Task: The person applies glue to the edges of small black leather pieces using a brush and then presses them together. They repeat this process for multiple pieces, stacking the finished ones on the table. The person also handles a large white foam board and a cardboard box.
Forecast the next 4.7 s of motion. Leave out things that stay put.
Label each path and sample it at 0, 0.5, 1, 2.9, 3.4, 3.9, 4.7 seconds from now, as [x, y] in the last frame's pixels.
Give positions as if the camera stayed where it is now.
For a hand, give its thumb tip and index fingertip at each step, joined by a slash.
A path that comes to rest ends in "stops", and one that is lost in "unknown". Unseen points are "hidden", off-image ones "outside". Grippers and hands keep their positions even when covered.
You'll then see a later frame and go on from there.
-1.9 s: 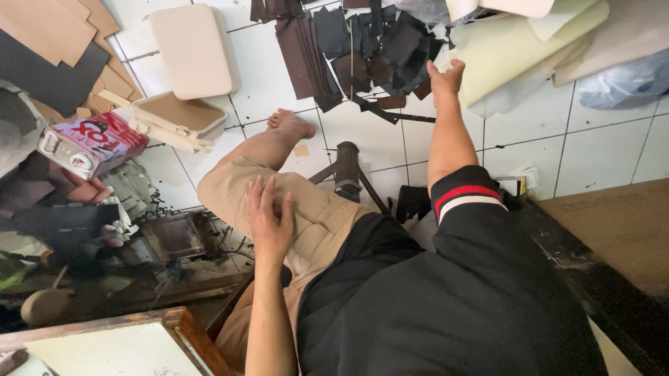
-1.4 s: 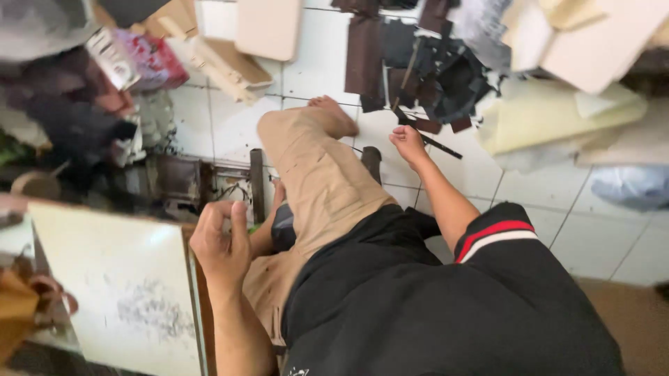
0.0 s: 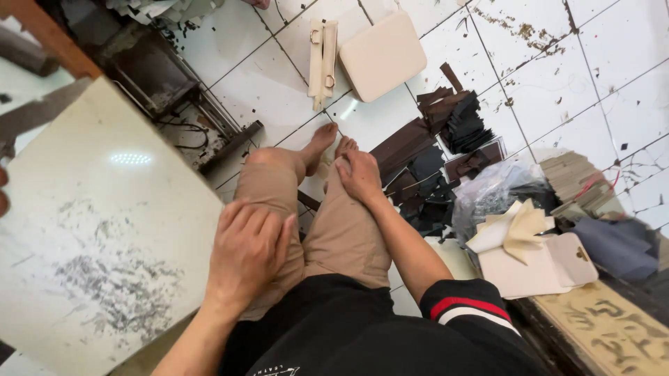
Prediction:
large folded white foam sheet tied with black ribbon: hidden hidden hidden hidden outside outside [574, 219]
tan cardboard pattern piece: outside outside outside outside outside [382, 46] outside
left hand: [290, 214]/[276, 228] [275, 191]/[269, 176] [317, 127]/[305, 111] outside outside outside outside
right hand: [340, 166]/[342, 155] [357, 132]/[360, 131] outside unknown

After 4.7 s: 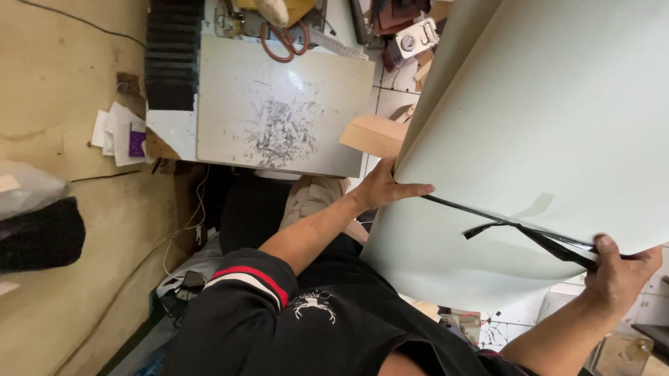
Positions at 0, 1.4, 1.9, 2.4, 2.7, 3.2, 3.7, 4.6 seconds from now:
large folded white foam sheet tied with black ribbon: [533, 157] hidden [355, 125] [332, 107] [313, 100] [314, 90] [315, 66] [315, 63]
left hand: [427, 192]/[413, 188] [269, 37]/[263, 33] [205, 8]/outside [225, 49]/[203, 12] [251, 88]/[231, 52] [262, 79]/[251, 45] [264, 69]/[253, 32] [259, 71]/[249, 36]

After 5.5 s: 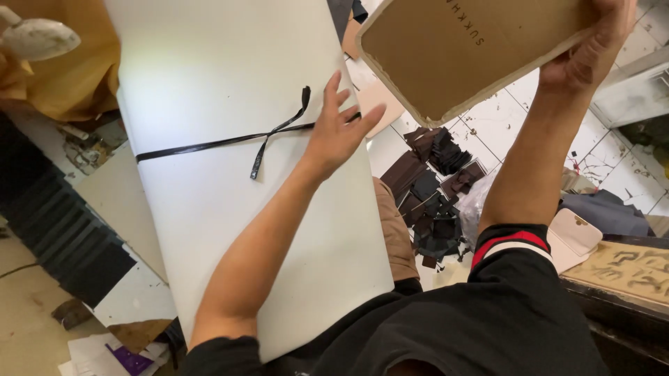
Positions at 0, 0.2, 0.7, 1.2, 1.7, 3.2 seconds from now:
beige box-shaped case with brown lining: [476, 42] [468, 44] [471, 44] [488, 25] [492, 4] [472, 0]
left hand: [380, 120]/[339, 76] [402, 97]/[366, 61] [398, 87]/[388, 57] [404, 82]/[403, 63] [387, 166]/[394, 140] [363, 230]/[353, 200]
right hand: outside [583, 11]/outside [480, 74]/[481, 64] [515, 48]/[500, 35] [522, 24]/[519, 16] outside

